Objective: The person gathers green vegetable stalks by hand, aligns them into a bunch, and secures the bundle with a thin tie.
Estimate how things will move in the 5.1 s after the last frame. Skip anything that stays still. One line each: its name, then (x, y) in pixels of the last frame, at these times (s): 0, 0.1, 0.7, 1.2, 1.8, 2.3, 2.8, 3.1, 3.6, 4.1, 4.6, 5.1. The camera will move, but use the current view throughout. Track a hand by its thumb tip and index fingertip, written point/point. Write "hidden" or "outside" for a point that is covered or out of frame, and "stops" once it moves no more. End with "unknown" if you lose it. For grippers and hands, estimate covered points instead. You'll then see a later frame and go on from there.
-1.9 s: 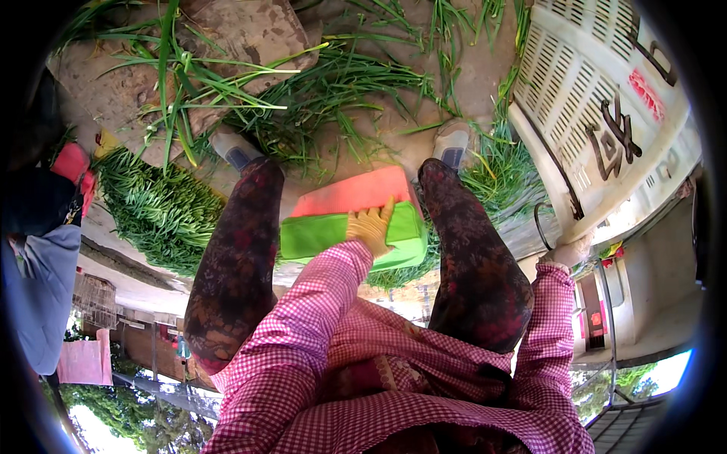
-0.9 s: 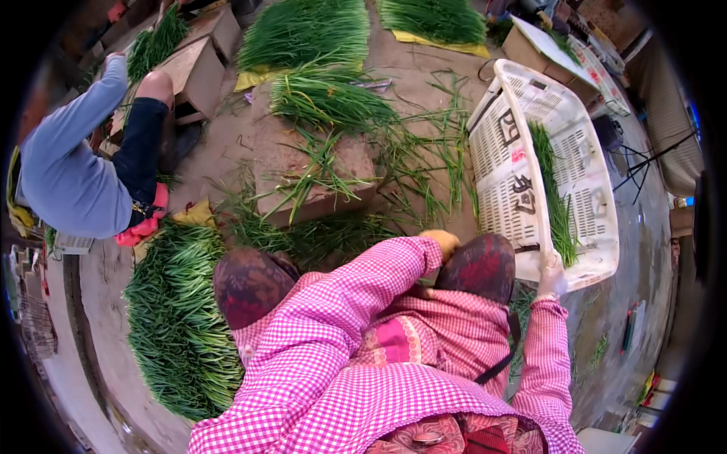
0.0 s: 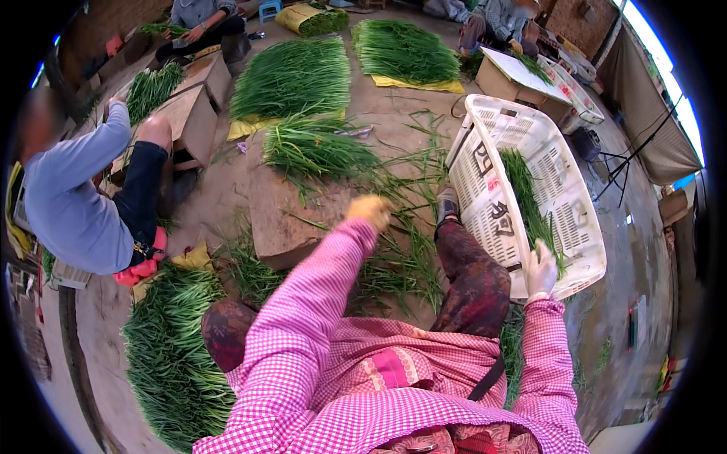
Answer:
large bunch of green chives: (316, 149) (316, 149) (322, 151) (322, 173) (320, 170) (309, 171) (314, 191) (314, 194) (317, 189) (320, 193) stops
left hand: (386, 215)/(389, 206) (348, 172)/(353, 161) (288, 141)/(269, 129) (306, 194)/(289, 196) (302, 184)/(280, 200) (306, 199)/(307, 204) (310, 227)/(291, 232) (280, 227)/(263, 224) (295, 210)/(294, 217) (320, 222)/(320, 229) (319, 230)/(320, 229) (330, 234)/(324, 227)
right hand: (534, 252)/(539, 240) (519, 217)/(520, 206) (345, 216)/(338, 223) (359, 204)/(347, 209) (340, 183)/(356, 185) (318, 201)/(322, 193) (343, 220)/(348, 212) (349, 215)/(347, 214) (325, 219)/(344, 213) (333, 216)/(335, 208) (324, 231)/(341, 213) (335, 237)/(335, 219)

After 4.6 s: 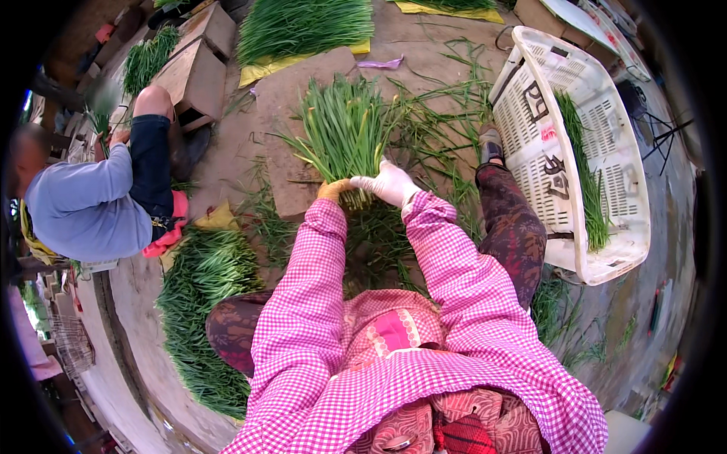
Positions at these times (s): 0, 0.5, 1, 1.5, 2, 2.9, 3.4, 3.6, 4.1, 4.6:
large bunch of green chives: (346, 136) (348, 138) (324, 144) (258, 157) (231, 156) (316, 106) (307, 105) (305, 121) (266, 147) (261, 165)
small bunch of green chives: hidden hidden (385, 138) (438, 89) (312, 86) stops
left hand: (348, 177)/(349, 174) (361, 181)/(354, 173) (339, 183)/(335, 178) (279, 191)/(277, 194) (272, 196)/(272, 189) (310, 130)/(331, 121) (305, 111)/(318, 96) (328, 134)/(314, 112) (252, 127)/(251, 119) (235, 163)/(235, 149)
right hand: (353, 181)/(372, 156) (366, 186)/(366, 164) (396, 172)/(394, 153) (435, 131)/(432, 125) (326, 115)/(354, 88) (317, 144)/(320, 132) (306, 149)/(312, 107) (377, 101)/(368, 82) (346, 190)/(353, 139) (353, 169)/(345, 154)

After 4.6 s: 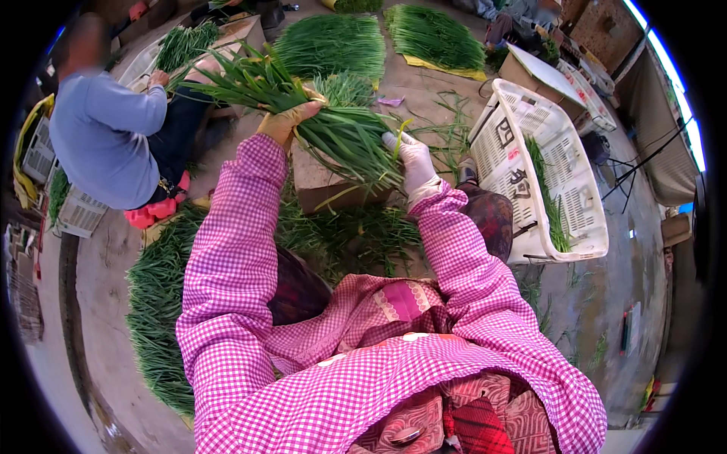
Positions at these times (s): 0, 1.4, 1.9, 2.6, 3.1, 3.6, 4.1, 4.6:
large bunch of green chives: (316, 123) (284, 128) (274, 129) (298, 122) (280, 117) (264, 117) (265, 113) (292, 120)
left hand: (317, 102)/(317, 95) (294, 114)/(299, 124) (251, 112)/(257, 113) (273, 101)/(279, 100) (243, 101)/(250, 97) (220, 107)/(225, 104) (224, 103)/(230, 96) (261, 103)/(267, 94)
right hand: (387, 133)/(378, 128) (336, 144)/(326, 129) (438, 131)/(426, 135) (363, 156)/(362, 159) (342, 175)/(339, 160) (351, 205)/(349, 178) (361, 182)/(355, 187) (355, 142)/(344, 137)

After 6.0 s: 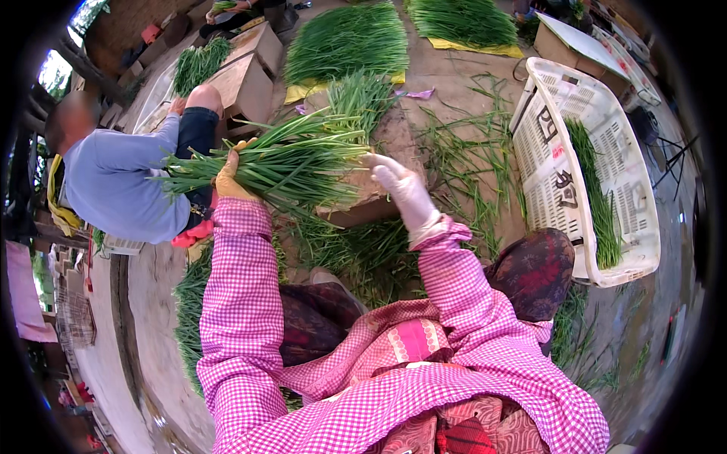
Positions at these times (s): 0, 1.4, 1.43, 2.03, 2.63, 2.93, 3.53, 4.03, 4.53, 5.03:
large bunch of green chives: (278, 161) (265, 160) (264, 161) (275, 158) (272, 156) (262, 151) (273, 158) (264, 153) (269, 155) (271, 159)
left hand: (232, 149)/(242, 143) (218, 158)/(226, 152) (218, 158)/(225, 152) (229, 154)/(238, 146) (226, 149)/(233, 144) (215, 154)/(222, 147) (224, 153)/(231, 145) (215, 156)/(221, 148) (220, 153)/(227, 144) (220, 150)/(228, 142)
right hand: (375, 167)/(365, 160) (366, 192)/(362, 200) (377, 194)/(374, 199) (351, 187)/(342, 181) (341, 174)/(334, 197) (386, 182)/(378, 190) (352, 182)/(348, 177) (377, 172)/(378, 174) (398, 166)/(396, 160) (415, 161)/(406, 164)

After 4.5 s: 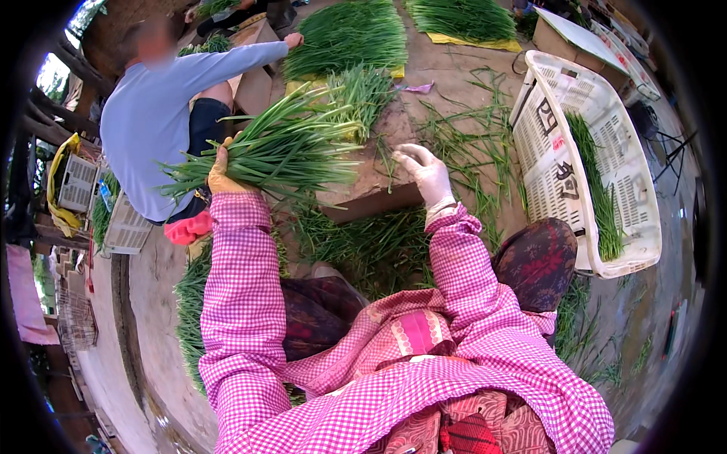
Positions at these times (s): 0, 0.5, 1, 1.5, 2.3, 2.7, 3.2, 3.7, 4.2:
large bunch of green chives: (270, 148) (273, 151) (287, 157) (276, 151) (266, 153) (282, 159) (287, 167) (290, 164) (277, 163)
left hand: (221, 146)/(228, 138) (221, 143)/(229, 135) (237, 138)/(247, 133) (224, 144)/(233, 136) (215, 147)/(223, 140) (247, 139)/(255, 133) (265, 154)/(272, 148) (256, 145)/(265, 141) (232, 143)/(243, 136)
right hand: (400, 158)/(398, 152) (417, 152)/(408, 155) (383, 161)/(374, 153) (361, 173)/(359, 164) (406, 157)/(398, 162) (387, 160)/(379, 151) (385, 175)/(380, 176) (368, 176)/(358, 168) (395, 183)/(389, 179)

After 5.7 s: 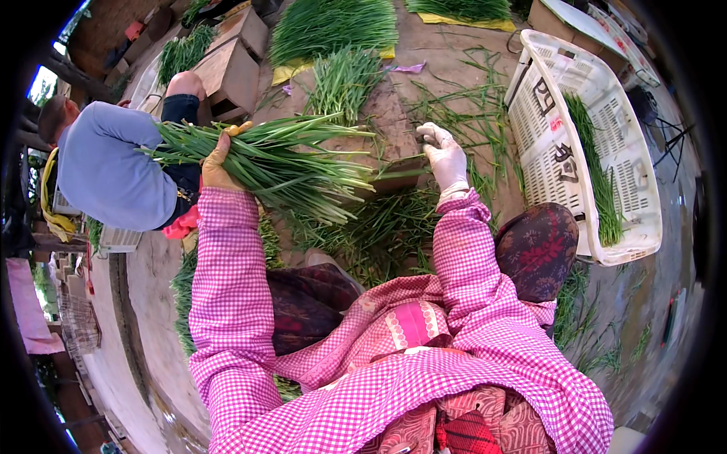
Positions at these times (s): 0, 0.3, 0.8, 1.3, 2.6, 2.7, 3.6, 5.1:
large bunch of green chives: (267, 159) (275, 162) (275, 163) (269, 159) (277, 161) (266, 159) (280, 161) (279, 168)
left hand: (222, 134)/(236, 128) (229, 134)/(241, 130) (230, 137)/(242, 132) (226, 136)/(238, 132) (236, 134)/(245, 135) (228, 136)/(237, 137) (243, 133)/(250, 136) (241, 133)/(251, 137)
right hand: (418, 142)/(414, 132) (363, 157)/(352, 153) (380, 140)/(370, 139) (376, 150)/(370, 139) (420, 125)/(411, 129) (431, 121)/(426, 119) (363, 146)/(368, 143) (372, 158)/(379, 153)

